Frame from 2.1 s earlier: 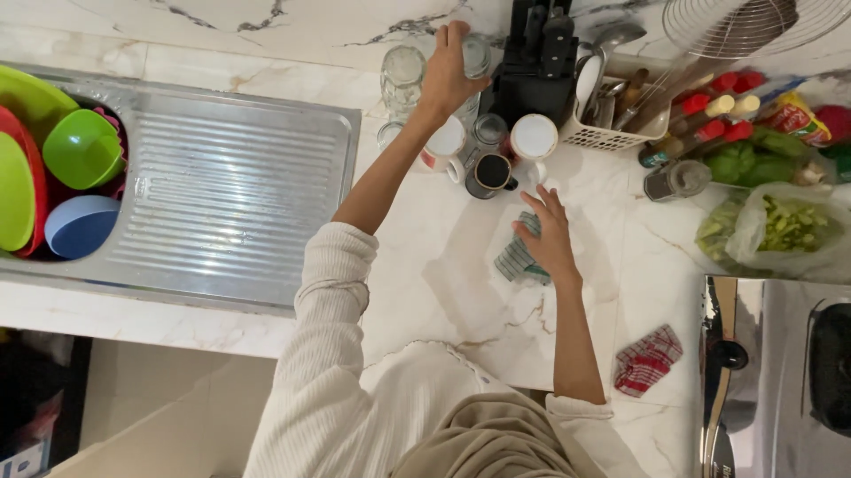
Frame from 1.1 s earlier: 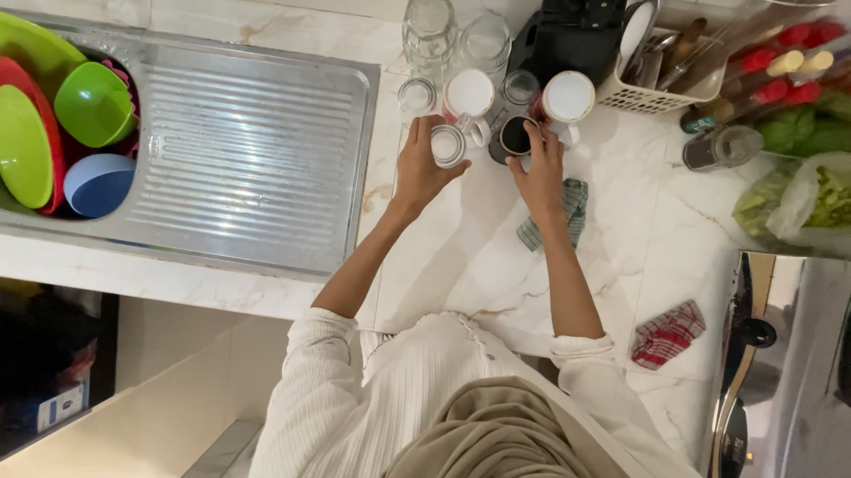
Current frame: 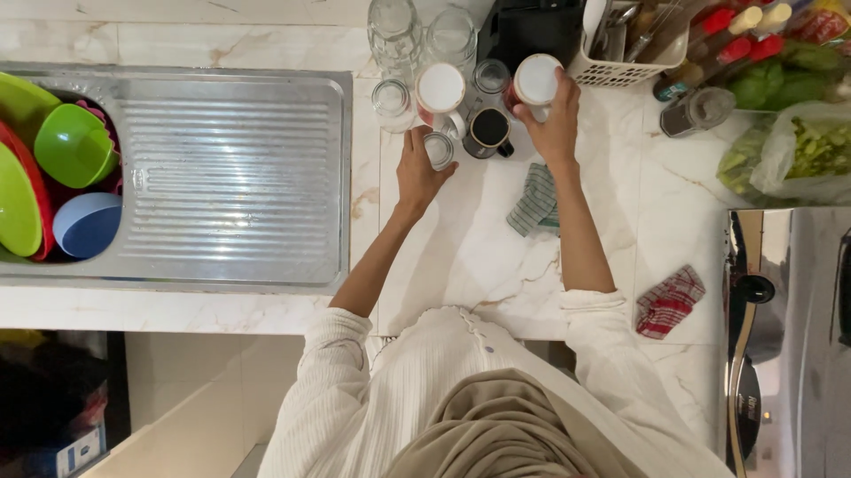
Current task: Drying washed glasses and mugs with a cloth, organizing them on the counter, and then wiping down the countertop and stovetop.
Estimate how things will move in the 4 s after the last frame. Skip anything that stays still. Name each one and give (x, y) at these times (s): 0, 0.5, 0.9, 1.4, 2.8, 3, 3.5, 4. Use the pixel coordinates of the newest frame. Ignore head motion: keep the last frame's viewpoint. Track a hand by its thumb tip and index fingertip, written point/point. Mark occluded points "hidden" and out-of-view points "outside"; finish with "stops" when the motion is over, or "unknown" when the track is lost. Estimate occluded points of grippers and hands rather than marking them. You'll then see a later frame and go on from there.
black mug with gold rim: (487, 131) (487, 131) (487, 131) (487, 131) (487, 131) (487, 131) (487, 131) (518, 139)
white and red mug: (440, 92) (440, 92) (440, 89) (447, 77) (601, 103) stops
white and red mug: (536, 82) (534, 82) (551, 87) (551, 87) (551, 87) (551, 87) (562, 91) (559, 90)
small clear glass mug: (436, 150) (436, 149) (451, 164) stops
small clear glass mug: (390, 100) (390, 100) (396, 96) (400, 100) (471, 93) stops
left hand: (457, 167)/(430, 133) (470, 175)/(428, 126) (408, 121)/(379, 87) (423, 120)/(387, 80) (483, 115)/(467, 70) (483, 116)/(466, 69) (483, 117)/(463, 72) (490, 118)/(459, 74)
right hand: (514, 108)/(560, 67) (510, 101)/(558, 64) (442, 109)/(454, 54) (429, 94)/(454, 42) (574, 120)/(616, 84) (577, 123)/(616, 87) (551, 124)/(568, 98) (516, 146)/(525, 119)

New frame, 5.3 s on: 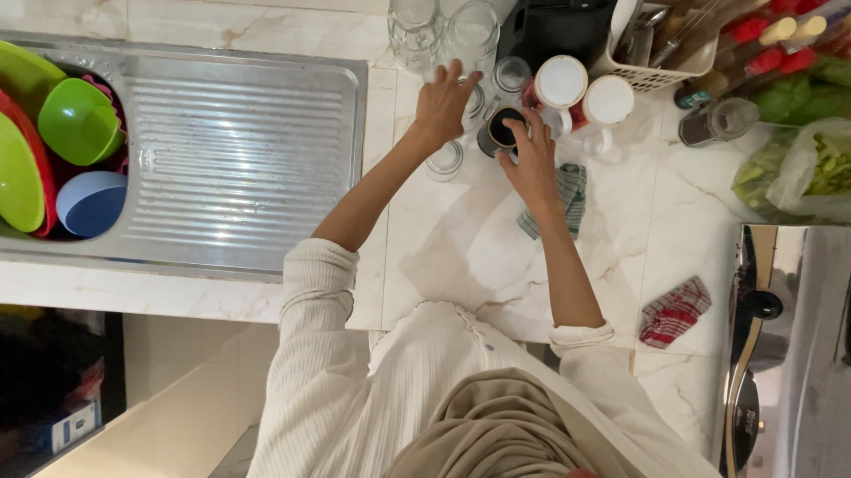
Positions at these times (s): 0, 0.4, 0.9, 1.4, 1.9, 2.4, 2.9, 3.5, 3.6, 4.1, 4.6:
small clear glass mug: (471, 101) (467, 103) (467, 96) (467, 93) (464, 95) (469, 94) (464, 89) (460, 86) stops
large clear glass: (473, 29) (473, 29) (473, 29) (462, 29) (458, 31) stops
left hand: (450, 122)/(476, 73) (461, 128)/(465, 82) (485, 113)/(451, 76) (471, 122)/(451, 66) (470, 122)/(451, 75) (477, 119)/(453, 77) (478, 114)/(448, 72) (482, 108)/(439, 72) (482, 110)/(441, 74) (414, 69)/(410, 66) (419, 64)/(416, 65)
right hand: (498, 156)/(505, 122) (496, 157)/(505, 116) (491, 128)/(499, 97) (454, 49)/outside (453, 59)/outside (462, 64)/outside (465, 68)/(461, 2) (463, 71)/(466, 31) (462, 74)/(464, 36) (462, 109)/(464, 74) (438, 200)/(417, 147)

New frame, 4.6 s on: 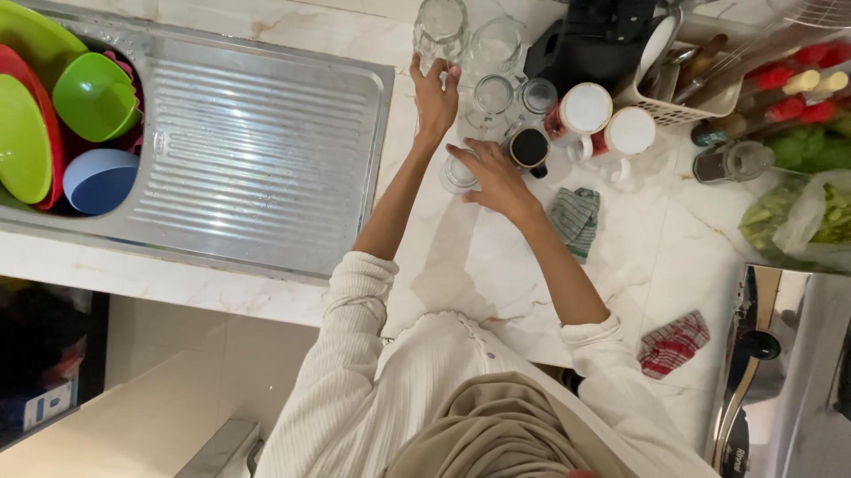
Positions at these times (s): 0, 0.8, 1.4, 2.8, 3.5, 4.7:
black mug with gold rim: (527, 149) (527, 149) (527, 149) (527, 149) (527, 149) (550, 136)
small clear glass mug: (460, 171) (446, 117) (445, 103) (454, 88) (456, 76) (562, 78)
small clear glass mug: (492, 97) (492, 97) (492, 97) (488, 92) (510, 77) (510, 77)
left hand: (456, 67)/(452, 68) (442, 61)/(439, 68) (441, 63)/(438, 67) (460, 113)/(460, 77) (453, 100)/(462, 75) (536, 160)/(536, 121)
right hand: (463, 202)/(449, 147) (420, 129)/(455, 103) (434, 131)/(443, 81) (488, 110)/(483, 71) (539, 115)/(539, 82) (532, 143)/(572, 122)

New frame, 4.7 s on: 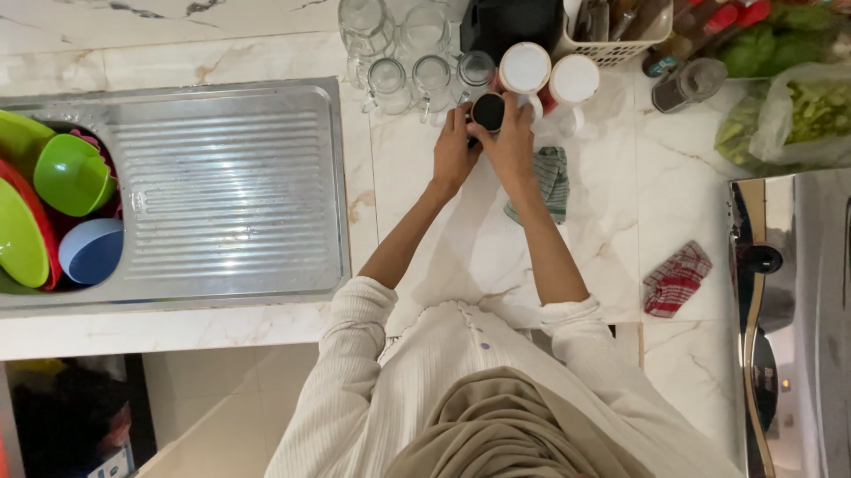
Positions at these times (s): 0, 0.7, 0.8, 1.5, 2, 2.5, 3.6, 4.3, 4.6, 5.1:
green checked cloth: (547, 183) (507, 196) (510, 197) (532, 238) (529, 259) (560, 236) (474, 217) (438, 224) (460, 239) (405, 225)
red plaid cloth: (677, 279) (677, 279) (677, 279) (677, 279) (689, 230) (706, 330) (535, 226) (500, 229) (709, 305) (432, 198)
black mug with gold rim: (487, 116) (494, 97) stops
left hand: (485, 141)/(473, 103) (503, 184)/(498, 179) (513, 206)/(507, 181) (497, 217)/(507, 203) (529, 251)/(530, 247) (536, 224)/(539, 217) (444, 215)/(436, 200) (407, 220)/(404, 204) (436, 229)/(431, 216) (379, 226)/(378, 210)
right hand: (473, 126)/(507, 96) (501, 188)/(522, 159) (524, 188)/(523, 165) (509, 251)/(523, 232) (664, 242)/(696, 233) (684, 317)/(716, 326) (536, 246)/(528, 233) (510, 258)/(502, 239) (687, 293)/(716, 290) (430, 225)/(430, 200)

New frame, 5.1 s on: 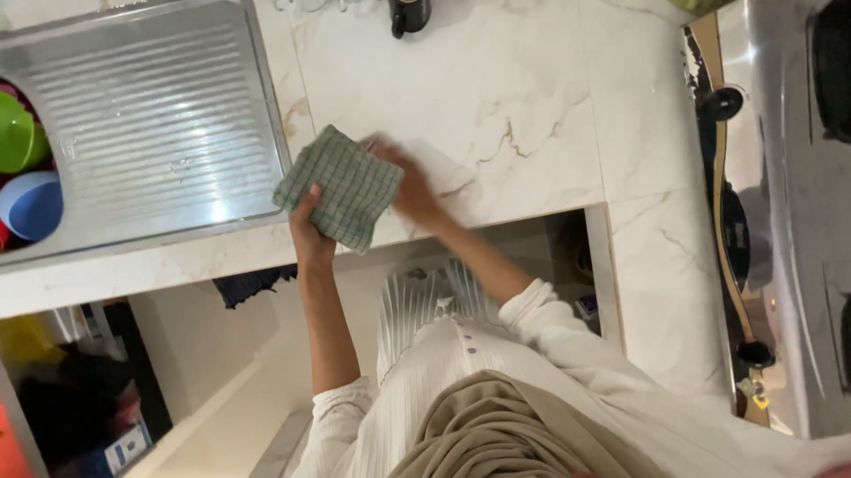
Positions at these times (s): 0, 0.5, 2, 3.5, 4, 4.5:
green checked cloth: (339, 187) (269, 257) (124, 374) outside (8, 348) (23, 267)
red plaid cloth: (378, 146) (499, 61) (288, 174) (26, 121) (57, 126) (264, 204)
left hand: (317, 190)/(316, 171) (236, 268)/(232, 246) (75, 401)/(80, 373) outside outside outside
right hand: (383, 176)/(377, 148) (484, 83)/(487, 52) (301, 174)/(294, 150) (84, 130)/(51, 100) (123, 146)/(95, 112) (270, 208)/(283, 185)

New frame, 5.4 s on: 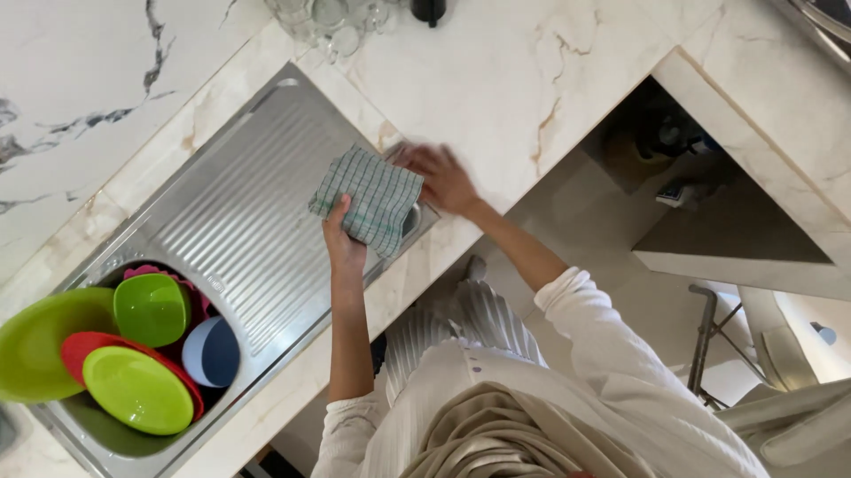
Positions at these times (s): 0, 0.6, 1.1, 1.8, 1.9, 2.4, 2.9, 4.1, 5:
green checked cloth: (367, 199) (396, 147) (429, 145) (440, 198) stops
red plaid cloth: (410, 159) (440, 193) (479, 84) (535, 7) outside (788, 140) (848, 208) (709, 311) (780, 364)
left hand: (344, 199)/(343, 183) (377, 146)/(368, 133) (399, 137)/(407, 129) (545, 194)/(544, 161) (556, 204)/(554, 164) (565, 201)/(564, 162) (580, 216)/(577, 180) (708, 301)/(708, 295) (808, 363)/(813, 342)
right hand: (419, 189)/(406, 165) (438, 207)/(430, 188) (482, 118)/(476, 91) (526, 41)/(530, 6) (592, 27)/outside (738, 146)/(767, 140) (809, 207)/(843, 203) (738, 326)/(748, 308) (797, 372)/(791, 349)

